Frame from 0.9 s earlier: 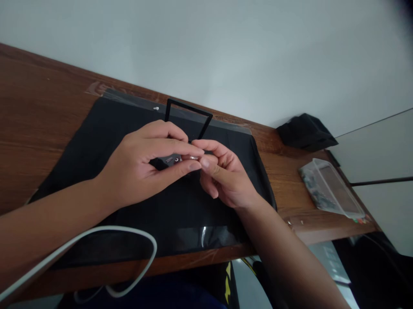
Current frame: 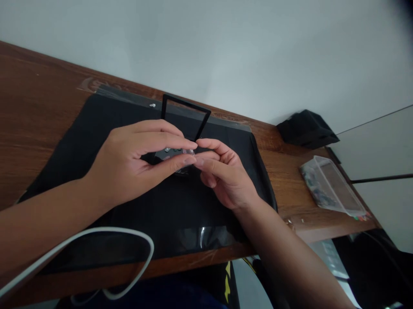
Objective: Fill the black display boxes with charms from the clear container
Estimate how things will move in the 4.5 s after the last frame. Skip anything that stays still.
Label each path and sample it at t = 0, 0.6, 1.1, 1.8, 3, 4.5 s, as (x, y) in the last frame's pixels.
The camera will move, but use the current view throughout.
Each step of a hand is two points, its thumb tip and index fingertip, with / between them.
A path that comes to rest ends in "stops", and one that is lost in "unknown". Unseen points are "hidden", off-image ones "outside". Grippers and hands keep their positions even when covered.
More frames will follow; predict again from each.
small pale patterned nail-shaped charm: (191, 152) (195, 155) (190, 160) (183, 161) (183, 163) (185, 166)
left hand: (196, 155)/(198, 152) (200, 167)/(206, 152) (193, 167)/(195, 156) (188, 167)/(188, 158) (188, 165)/(182, 163) (175, 153)/(176, 144)
right hand: (191, 160)/(196, 144) (193, 160)/(196, 145) (205, 147)/(204, 141) (215, 140)/(216, 140) (209, 140)/(212, 142) (201, 154)/(202, 163)

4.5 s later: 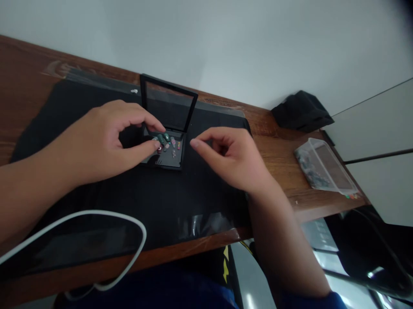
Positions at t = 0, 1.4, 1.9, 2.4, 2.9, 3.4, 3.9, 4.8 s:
silver-gray oval nail-shaped charm: hidden hidden hidden hidden (183, 145) (179, 151) (180, 151) (178, 162)
left hand: (160, 140)/(161, 132) (155, 148)/(157, 147) (150, 143)/(154, 135) (157, 143)/(157, 136) (155, 136)/(159, 136) (174, 154)/(178, 154) (181, 159)/(180, 157) (182, 175)/(177, 164)
right hand: (187, 140)/(191, 150) (313, 172)/(319, 175) (321, 170)/(327, 177) unknown

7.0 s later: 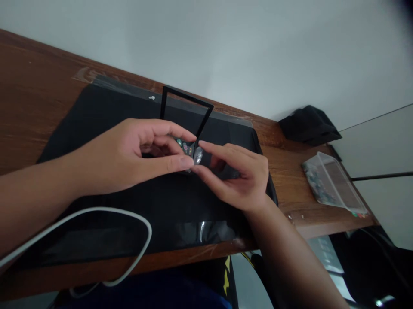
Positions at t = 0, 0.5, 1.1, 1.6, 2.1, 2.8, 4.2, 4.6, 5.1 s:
silver-gray oval nail-shaped charm: (198, 155) (192, 168) (187, 169) (187, 169) (188, 168) (188, 167) (189, 166) stops
left hand: (190, 159)/(191, 143) (165, 154)/(158, 148) (176, 153)/(181, 152) (179, 157)/(177, 156) (175, 148)/(177, 151) (178, 150)/(178, 151) (177, 153)/(183, 152) (179, 154)/(184, 153) (178, 154)/(186, 153)
right hand: (194, 165)/(193, 149) (187, 176)/(186, 164) (183, 177)/(184, 164) (184, 178)/(183, 164) (185, 178)/(184, 164) (185, 178)/(183, 162) (187, 175)/(186, 160) stops

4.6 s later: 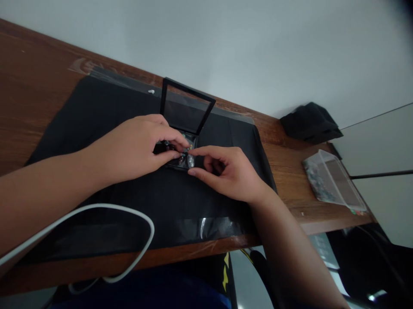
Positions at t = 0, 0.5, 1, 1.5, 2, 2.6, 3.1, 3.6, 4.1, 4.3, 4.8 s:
small pale patterned nail-shaped charm: (183, 158) (184, 155) (186, 152) (188, 150) (185, 131) (186, 130) (182, 123) (188, 140) (194, 145) (195, 146) (199, 150)
left hand: (179, 149)/(185, 149) (178, 149)/(187, 149) (180, 147)/(183, 148) (184, 146)/(181, 151) (180, 126)/(179, 130) (182, 128)/(184, 128) (181, 121)/(180, 117) (187, 137)/(183, 139) (195, 144)/(188, 146) (194, 145)/(189, 147) (197, 152)/(192, 145)
right hand: (189, 171)/(186, 155) (190, 170)/(187, 155) (190, 169)/(188, 154) (191, 169)/(188, 154) (190, 168)/(189, 154) (191, 166)/(190, 153) (191, 167)/(190, 154) (193, 153)/(194, 148) (185, 158)/(191, 153) (188, 155)/(197, 152) (194, 155)/(201, 153)

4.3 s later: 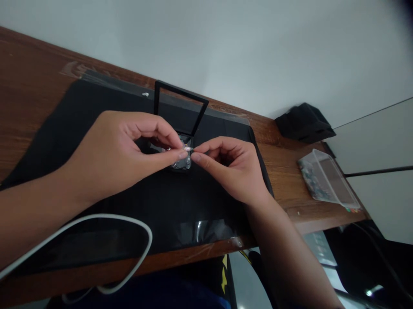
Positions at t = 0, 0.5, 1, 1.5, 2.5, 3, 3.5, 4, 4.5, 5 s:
small pale patterned nail-shaped charm: (188, 149) (192, 153) (193, 153) (192, 155) (184, 153) (176, 153) (175, 155) hidden hidden hidden
left hand: (187, 148)/(182, 150) (190, 155)/(185, 148) (188, 151)/(187, 151) (187, 150)/(193, 148) (186, 157)/(191, 149) (177, 151)/(186, 152) (175, 152)/(182, 155) (171, 149)/(181, 155) (173, 149)/(177, 154) (180, 135)/(175, 123)
right hand: (180, 158)/(191, 155) (186, 159)/(194, 156) (187, 159)/(195, 155) (187, 164)/(194, 159) (191, 161)/(197, 157) (191, 156)/(194, 157) (189, 161)/(194, 158) (188, 164)/(194, 159) (185, 166)/(191, 161) (184, 167)/(189, 161)

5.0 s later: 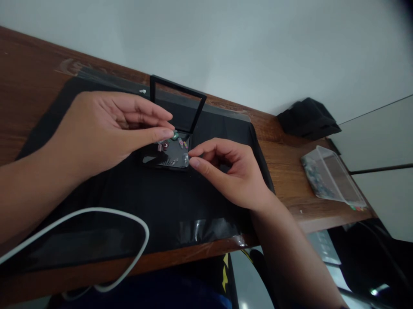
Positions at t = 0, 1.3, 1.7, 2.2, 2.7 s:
left hand: (177, 132)/(172, 120) (190, 156)/(188, 130) (185, 155)/(186, 135) (186, 152)/(188, 134) (188, 165)/(184, 138)
right hand: (180, 164)/(187, 159) (179, 156)/(189, 159) (182, 154)/(192, 157) (179, 155)/(189, 158) (184, 155)/(193, 161)

